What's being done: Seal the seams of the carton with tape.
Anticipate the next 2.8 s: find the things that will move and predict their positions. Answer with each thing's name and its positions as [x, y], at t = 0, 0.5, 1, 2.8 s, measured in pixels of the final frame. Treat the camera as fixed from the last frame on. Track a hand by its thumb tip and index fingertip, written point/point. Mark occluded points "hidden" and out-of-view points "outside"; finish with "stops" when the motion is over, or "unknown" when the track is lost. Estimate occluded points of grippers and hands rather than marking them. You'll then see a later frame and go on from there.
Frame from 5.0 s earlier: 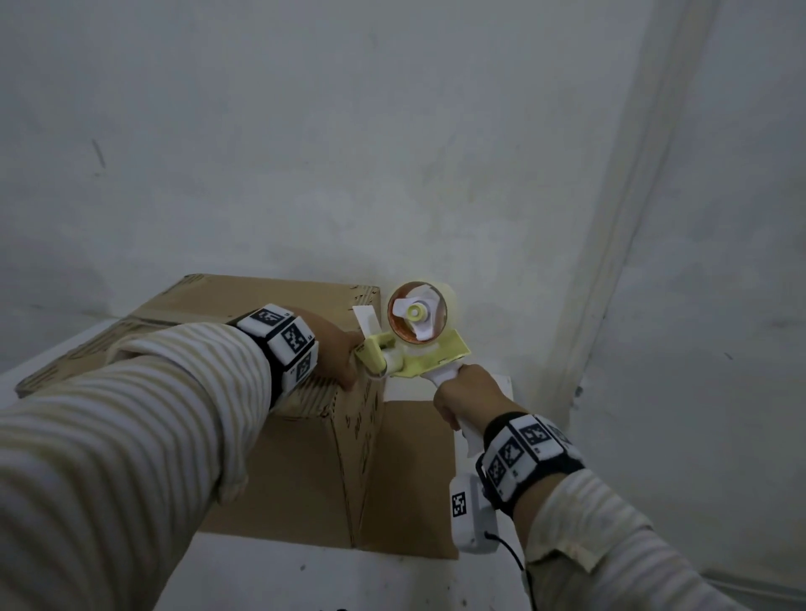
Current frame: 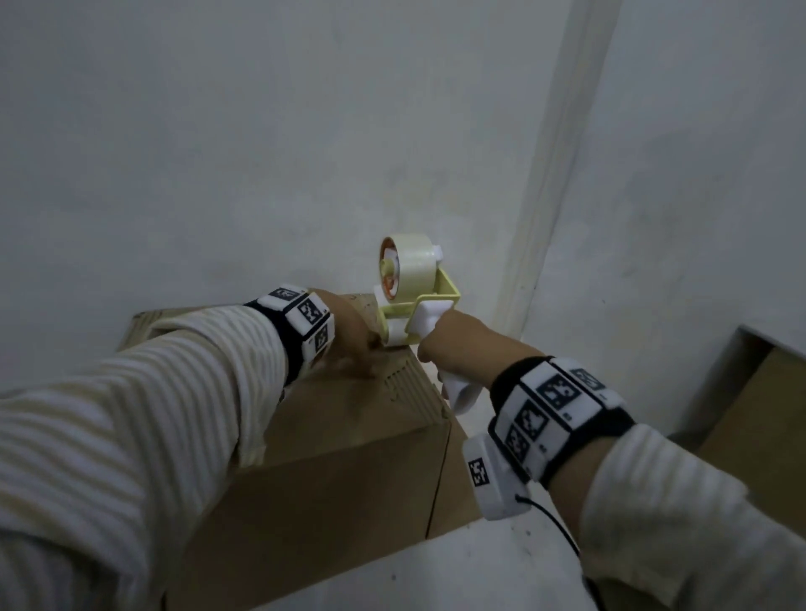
yellow tape dispenser with white handle: hidden hidden [437, 332] [579, 453]
left hand: [368, 377]/[362, 348] [396, 442]/[395, 407] [405, 438]/[395, 400] [398, 445]/[431, 398]

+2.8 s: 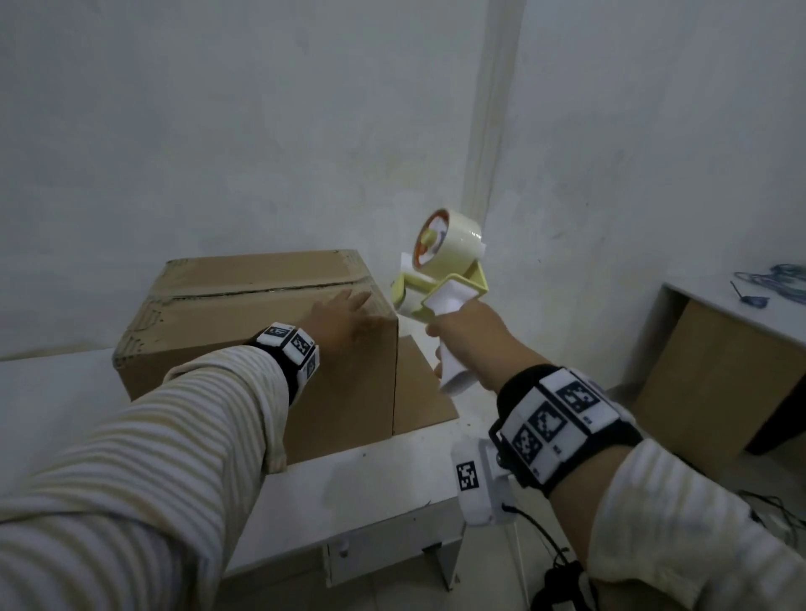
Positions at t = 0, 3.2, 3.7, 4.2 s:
yellow tape dispenser with white handle: [443, 283] hidden hidden [101, 278]
left hand: [355, 330]/[379, 302] [158, 261]/[170, 268] [151, 272]/[168, 279] [141, 283]/[158, 289]

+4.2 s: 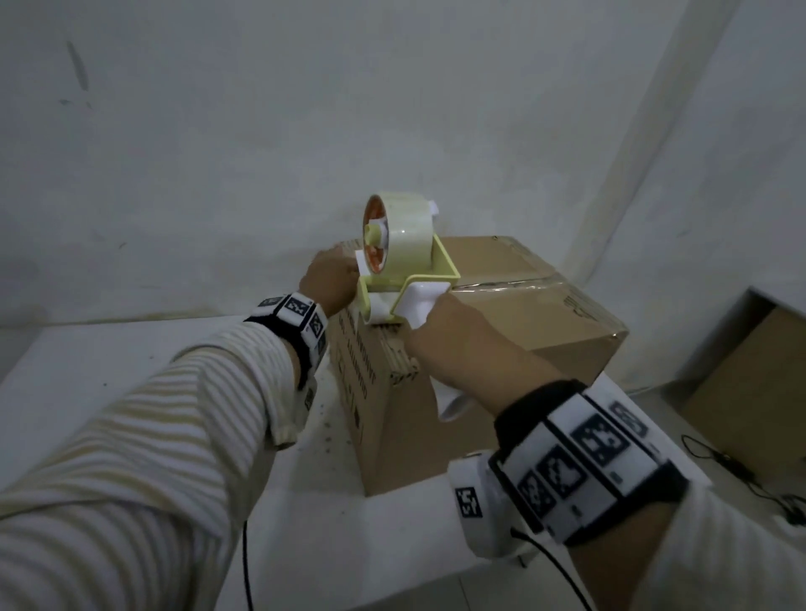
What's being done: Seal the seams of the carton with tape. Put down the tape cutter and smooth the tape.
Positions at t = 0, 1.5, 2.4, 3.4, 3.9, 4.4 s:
yellow tape dispenser with white handle: [407, 277] [444, 370] [414, 402] [197, 363] [193, 354] [191, 356]
left hand: [356, 268]/[361, 274] [364, 330]/[355, 323] [373, 384]/[381, 372] [136, 420]/[132, 408] [145, 401]/[135, 386] [223, 363]/[228, 376]
right hand: [413, 361]/[422, 345] [468, 469]/[472, 433] [434, 518]/[450, 490] [191, 403]/[210, 384] [178, 393]/[205, 375] [206, 339]/[212, 323]

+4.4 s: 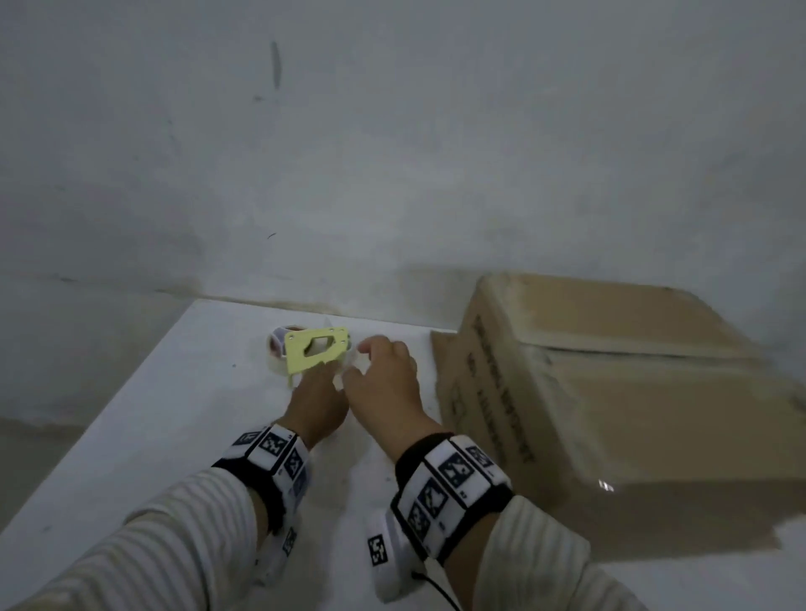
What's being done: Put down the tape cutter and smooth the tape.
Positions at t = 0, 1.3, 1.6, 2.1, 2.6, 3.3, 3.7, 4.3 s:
left hand: [351, 382]/[351, 393] [559, 388]/[514, 347] [554, 348]/[503, 303] [529, 308]/[478, 291] [555, 374]/[537, 345] [790, 431]/[712, 412] outside/[794, 403] outside/[803, 381]
right hand: [352, 364]/[356, 344] [613, 506]/[563, 398] [578, 443]/[561, 414] [571, 399]/[571, 401] [592, 395]/[595, 361] [801, 402]/[774, 378] outside/[803, 393] outside/[774, 361]

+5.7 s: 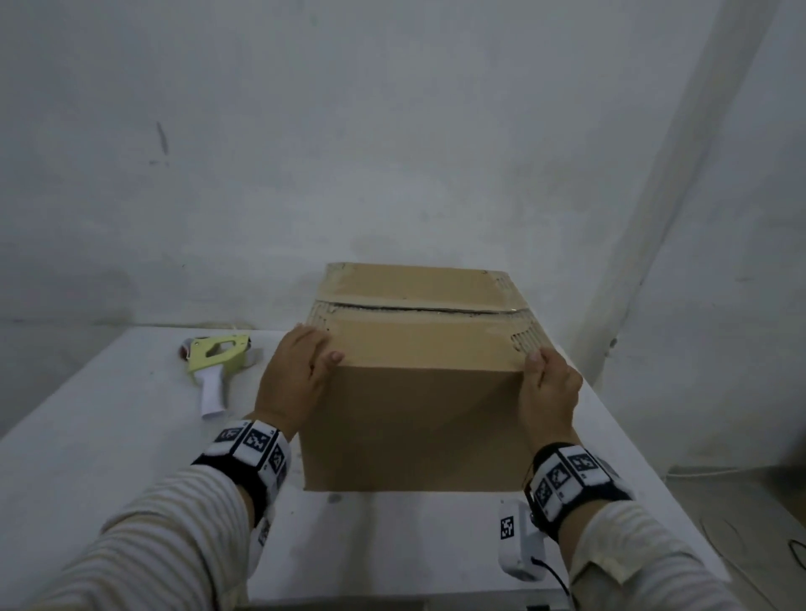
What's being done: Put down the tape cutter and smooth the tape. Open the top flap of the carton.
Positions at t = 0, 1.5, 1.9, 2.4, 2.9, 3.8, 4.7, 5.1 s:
brown cardboard carton: [422, 375] [429, 317] [431, 319] [439, 333] [440, 336] [438, 337] [447, 335] [447, 336]
left hand: [344, 347]/[327, 341] [358, 304]/[328, 273] [359, 305]/[328, 275] [339, 320]/[328, 305] [344, 324]/[310, 299] [286, 349]/[289, 361] [314, 312]/[316, 302] [339, 307]/[340, 297]
right hand: [537, 354]/[539, 352] [501, 325]/[528, 300] [512, 317]/[536, 296] [465, 318]/[483, 306] [384, 323]/[392, 302] [384, 321]/[397, 300] [396, 324]/[407, 301] [428, 326]/[439, 311]

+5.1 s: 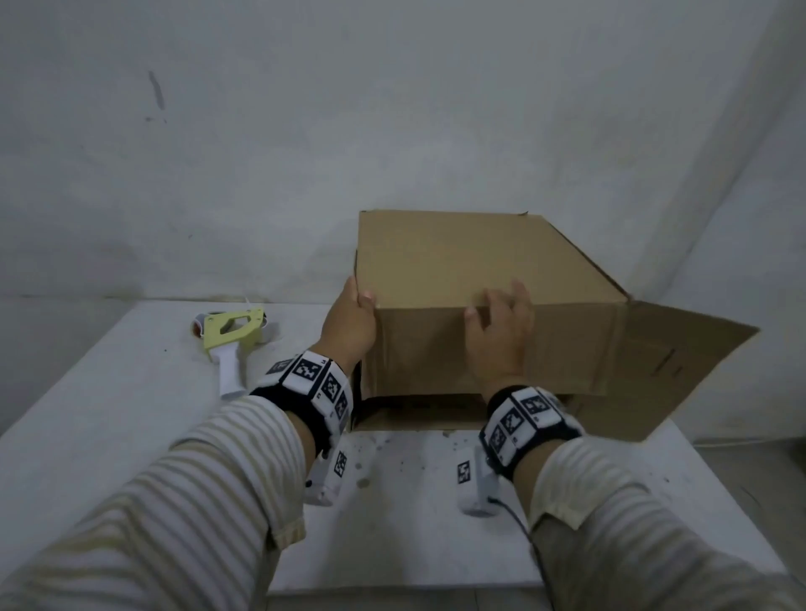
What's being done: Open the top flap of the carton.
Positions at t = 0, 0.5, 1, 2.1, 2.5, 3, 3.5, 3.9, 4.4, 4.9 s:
brown cardboard carton: [485, 315] [480, 318] [487, 325] [489, 308] [486, 309] [483, 311] [480, 317] [499, 329] [496, 331] [488, 328]
left hand: [367, 285]/[366, 272] [368, 286]/[365, 273] [372, 287]/[372, 272] [387, 270]/[348, 265] [382, 276]/[370, 264] [383, 306]/[365, 274] [361, 323]/[360, 272] [373, 249]/[370, 210] [366, 288]/[371, 220] [368, 291]/[362, 253]
right hand: [468, 305]/[478, 287] [489, 369]/[499, 385] [549, 386]/[539, 383] [490, 290]/[487, 278] [575, 315]/[582, 280] [596, 323]/[607, 281] [600, 325]/[609, 279] [646, 268]/[668, 209] [634, 318]/[656, 262] [628, 308]/[622, 266]

